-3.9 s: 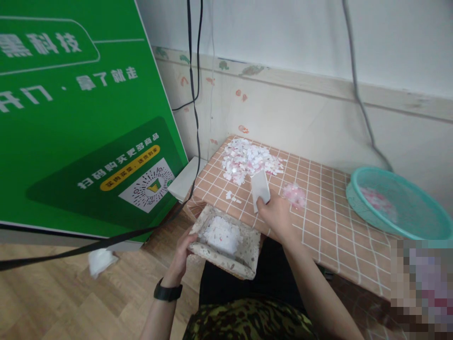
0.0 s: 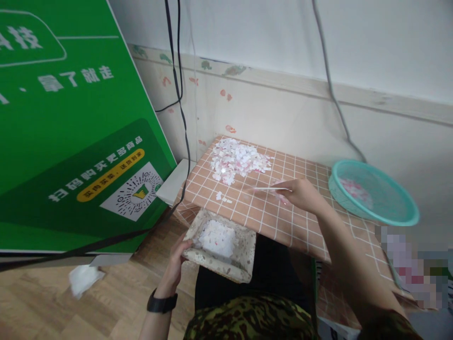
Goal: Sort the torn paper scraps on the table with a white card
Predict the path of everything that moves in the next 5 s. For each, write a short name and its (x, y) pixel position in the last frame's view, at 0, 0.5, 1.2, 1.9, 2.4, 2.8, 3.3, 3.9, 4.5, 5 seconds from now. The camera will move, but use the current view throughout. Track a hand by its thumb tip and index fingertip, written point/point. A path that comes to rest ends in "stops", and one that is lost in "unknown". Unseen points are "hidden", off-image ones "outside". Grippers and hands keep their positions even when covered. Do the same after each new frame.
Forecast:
white card: (271, 190) (260, 196) (285, 190) (275, 197) (267, 192) (263, 186) (251, 175) stops
right hand: (281, 191)/(273, 192) (264, 202)/(263, 203) (285, 195)/(285, 193) (277, 203)/(276, 206) (271, 199)/(269, 200) (268, 193)/(266, 193) (259, 177)/(253, 174) stops

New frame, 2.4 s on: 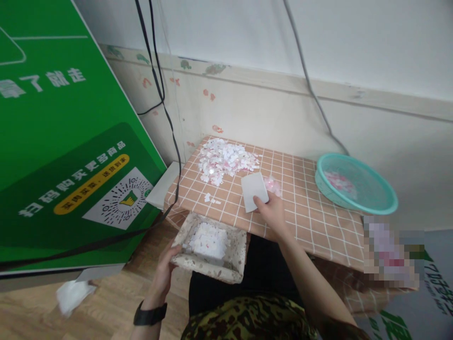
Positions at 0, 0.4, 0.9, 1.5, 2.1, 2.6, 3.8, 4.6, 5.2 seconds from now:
white card: (255, 191) (250, 185) (238, 175) (234, 176) (240, 173) (237, 173) (237, 177) (236, 183) (234, 184)
right hand: (258, 197)/(258, 198) (255, 191)/(254, 192) (245, 176)/(240, 173) (243, 176)/(239, 174) (246, 175)/(242, 171) (245, 175)/(240, 173) (245, 179)/(240, 177) (245, 184)/(239, 183) (243, 188)/(237, 186)

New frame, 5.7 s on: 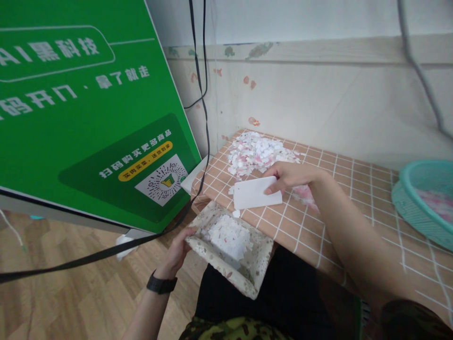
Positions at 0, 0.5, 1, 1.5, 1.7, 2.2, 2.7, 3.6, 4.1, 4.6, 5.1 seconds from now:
white card: (257, 193) (246, 175) (243, 176) (238, 181) (240, 181) (242, 174) (266, 172) (269, 171) (268, 170) (269, 170) (272, 168)
right hand: (271, 193)/(262, 190) (257, 179)/(253, 178) (253, 181)/(251, 182) (250, 187)/(246, 184) (250, 186)/(246, 185) (252, 180)/(251, 179) (276, 174)/(273, 174) (276, 174)/(276, 174) (278, 173)/(277, 173) (281, 172)/(279, 173) (285, 171)/(281, 172)

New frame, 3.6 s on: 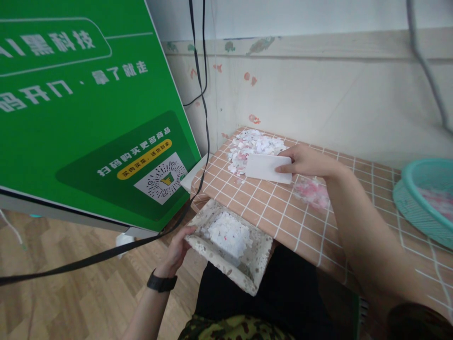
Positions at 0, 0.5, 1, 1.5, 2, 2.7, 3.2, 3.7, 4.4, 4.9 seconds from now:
white card: (269, 169) (268, 169) (270, 168) (272, 166) (273, 170) (266, 182) (272, 187) (270, 184) (279, 188) (269, 221)
right hand: (277, 172)/(276, 172) (278, 171)/(277, 171) (281, 171)/(279, 171) (285, 170)/(281, 171) (286, 173)/(283, 173) (277, 182)/(272, 182) (281, 186)/(276, 185) (279, 184)/(273, 183) (290, 193)/(289, 195) (278, 229)/(266, 222)

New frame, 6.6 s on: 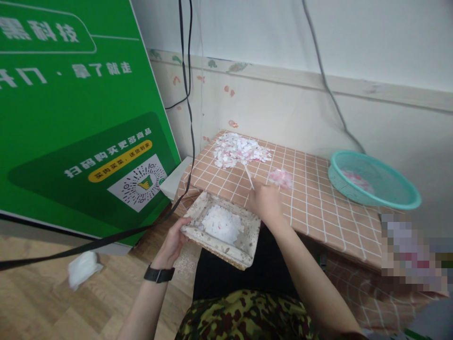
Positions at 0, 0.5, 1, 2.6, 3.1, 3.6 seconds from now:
white card: (249, 177) (294, 173) (280, 175) (291, 172) (293, 175) (253, 157)
speckled rectangular tray: (221, 229) (224, 232) (223, 234) (239, 247) (240, 246) (253, 248)
left hand: (192, 219)/(195, 220) (195, 220)/(197, 221) (195, 221)/(197, 221) (209, 233)/(211, 235) (209, 237)/(213, 234) (217, 240)/(223, 224)
right hand: (255, 190)/(252, 183) (299, 178)/(297, 179) (281, 178)/(281, 178) (300, 176)/(295, 172) (306, 181)/(298, 174) (262, 160)/(259, 163)

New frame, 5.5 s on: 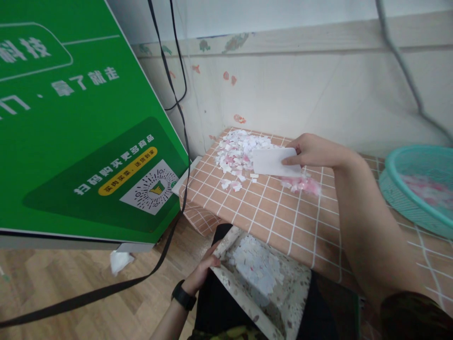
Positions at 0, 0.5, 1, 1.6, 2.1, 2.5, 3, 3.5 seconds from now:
white card: (277, 162) (265, 164) (266, 167) (261, 165) (249, 165) (265, 172) (273, 174) (259, 170)
right hand: (282, 164)/(288, 165) (272, 165)/(281, 167) (274, 167)/(282, 169) (268, 166)/(277, 168) (259, 167)/(266, 169) (272, 171)/(281, 172) (280, 175)/(286, 176) (268, 171)/(275, 173)

